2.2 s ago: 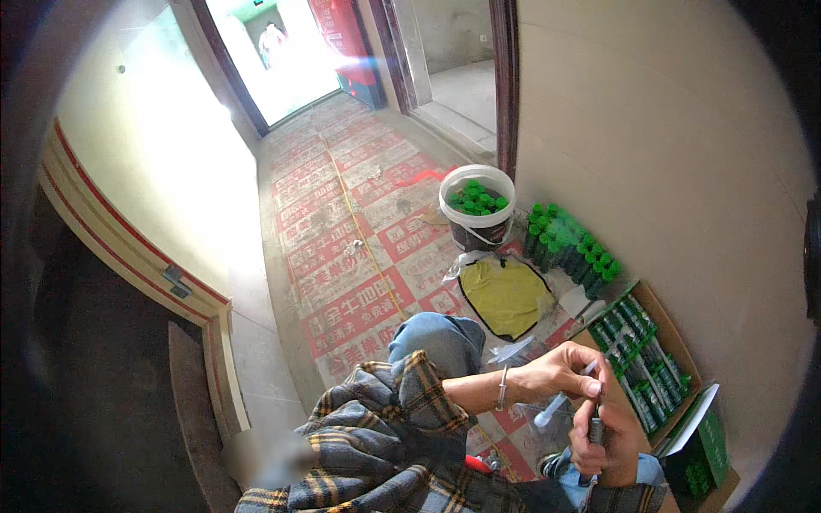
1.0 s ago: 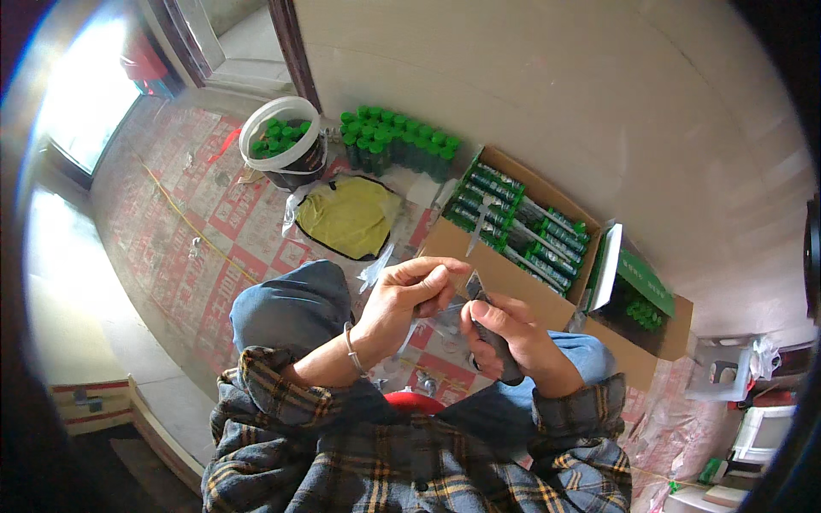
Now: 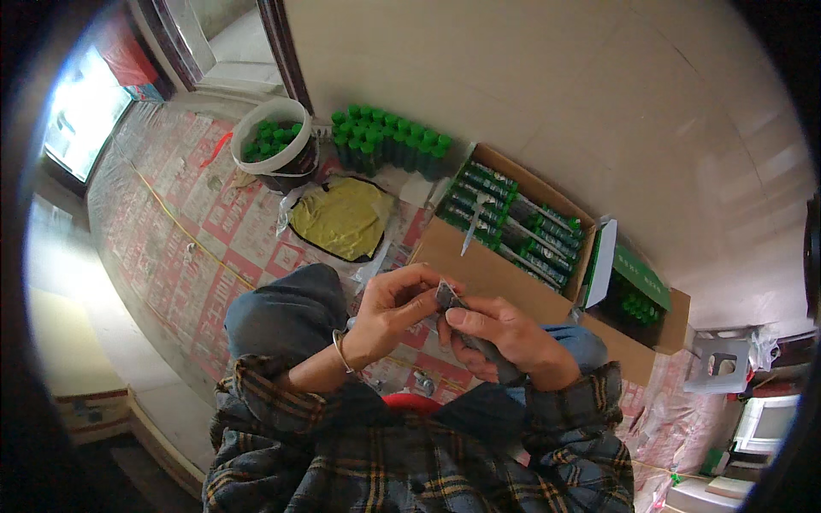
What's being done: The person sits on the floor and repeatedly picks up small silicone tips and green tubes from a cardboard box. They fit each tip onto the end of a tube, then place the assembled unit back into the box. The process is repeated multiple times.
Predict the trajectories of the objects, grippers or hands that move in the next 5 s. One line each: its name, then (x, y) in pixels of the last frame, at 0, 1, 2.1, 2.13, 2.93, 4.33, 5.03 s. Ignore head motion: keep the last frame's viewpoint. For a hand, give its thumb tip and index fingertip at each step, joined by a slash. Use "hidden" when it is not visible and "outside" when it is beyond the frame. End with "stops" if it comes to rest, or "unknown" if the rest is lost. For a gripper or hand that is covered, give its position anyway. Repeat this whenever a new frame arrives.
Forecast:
left hand: (442, 295)/(456, 287) (449, 298)/(463, 294) (449, 287)/(466, 297) (448, 285)/(463, 291) (425, 302)/(439, 289) (424, 297)/(435, 288) (444, 334)/(431, 285)
right hand: (453, 313)/(449, 340) (467, 308)/(460, 334) (459, 312)/(453, 338) (459, 313)/(453, 338) (446, 316)/(435, 342) (448, 324)/(438, 354) (447, 330)/(436, 357)

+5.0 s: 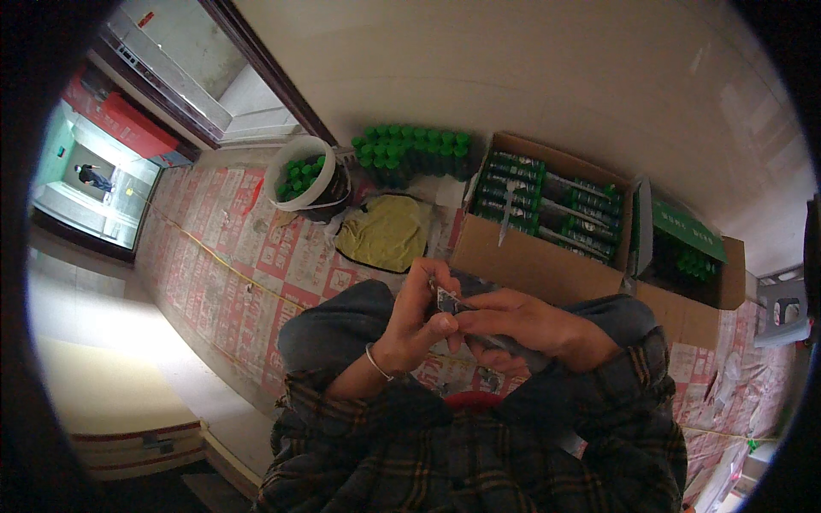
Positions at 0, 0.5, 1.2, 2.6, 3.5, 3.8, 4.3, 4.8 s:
utility knife: (485, 331) (486, 330) (487, 333) (508, 306) (486, 328) (484, 330) stops
left hand: (454, 321)/(446, 278) (455, 319)/(448, 284) (455, 322)/(449, 288) (449, 290)/(444, 282) (461, 323)/(457, 289) (459, 321)/(456, 293) (449, 318)/(456, 290) (459, 325)/(458, 304)
right hand: (462, 318)/(458, 346) (460, 320)/(455, 344) (461, 321)/(457, 349) (485, 288)/(476, 320) (461, 317)/(462, 341) (457, 318)/(460, 346) (459, 319)/(456, 347) (462, 323)/(458, 351)

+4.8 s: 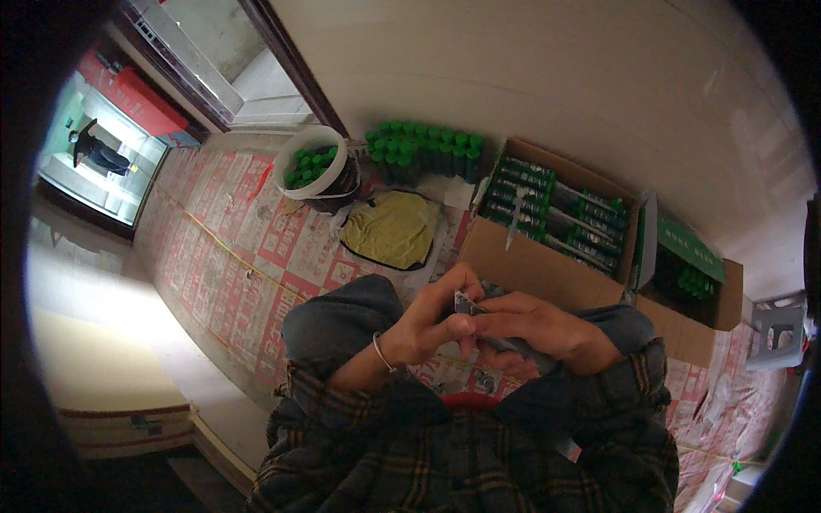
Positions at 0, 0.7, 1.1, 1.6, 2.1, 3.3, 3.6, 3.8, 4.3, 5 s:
utility knife: (498, 333) (498, 335) (498, 336) (500, 336) (501, 337) (531, 308) (528, 259) (524, 265) (508, 282) (537, 269)
left hand: (474, 321)/(471, 302) (476, 322)/(471, 308) (475, 323)/(471, 313) (478, 323)/(472, 316) (480, 328)/(470, 313) (482, 317)/(468, 317) (477, 308)/(469, 313) (475, 302)/(491, 286) (482, 300)/(493, 286) (486, 289)/(502, 273)
right hand: (476, 320)/(470, 348) (473, 319)/(472, 353) (473, 321)/(475, 357) (473, 319)/(480, 356) (476, 324)/(490, 354) (505, 276)/(508, 306) (497, 281)/(502, 277) (490, 289)/(491, 277) (485, 285)/(497, 276) (507, 280)/(515, 273)

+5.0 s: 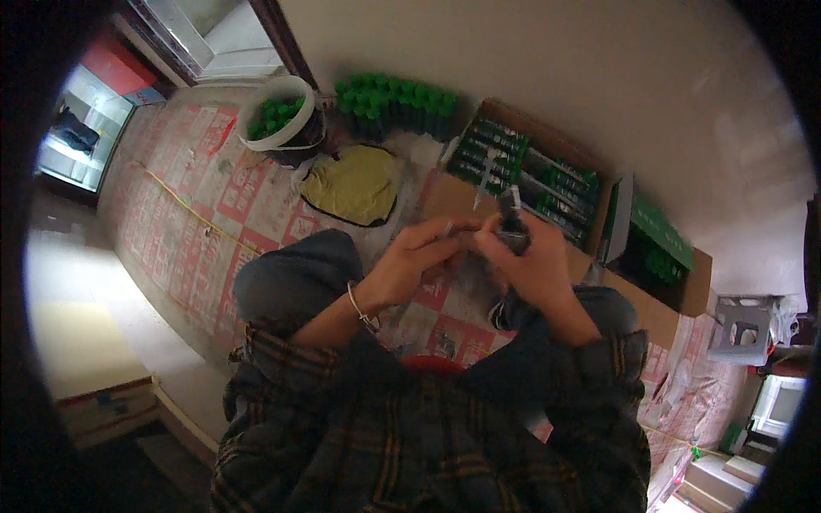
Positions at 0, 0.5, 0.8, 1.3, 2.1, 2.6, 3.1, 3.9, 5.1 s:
utility knife: (513, 226) (535, 221) (545, 218) (616, 236) (643, 217) (552, 234) (493, 245) (501, 249) (504, 258)
translucent plastic nozzle tip: (452, 246) (418, 290) (407, 303) hidden hidden hidden hidden hidden hidden
translucent plastic nozzle tip: hidden hidden hidden hidden hidden (461, 188) (408, 229) (410, 230) (391, 241)
left hand: (457, 244)/(474, 228) (459, 239)/(479, 228) (441, 218)/(456, 207) (397, 248)/(402, 250) (471, 206)/(486, 196) (497, 172)/(511, 165) (462, 211)/(477, 206) (463, 217)/(482, 212) (484, 249)/(466, 238)
right hand: (480, 236)/(489, 228) (502, 221)/(505, 221) (518, 209)/(517, 207) (608, 206)/(602, 201) (634, 193)/(627, 193) (546, 205)/(525, 220) (477, 224)/(460, 250) (484, 232)/(465, 256) (484, 236)/(483, 271)

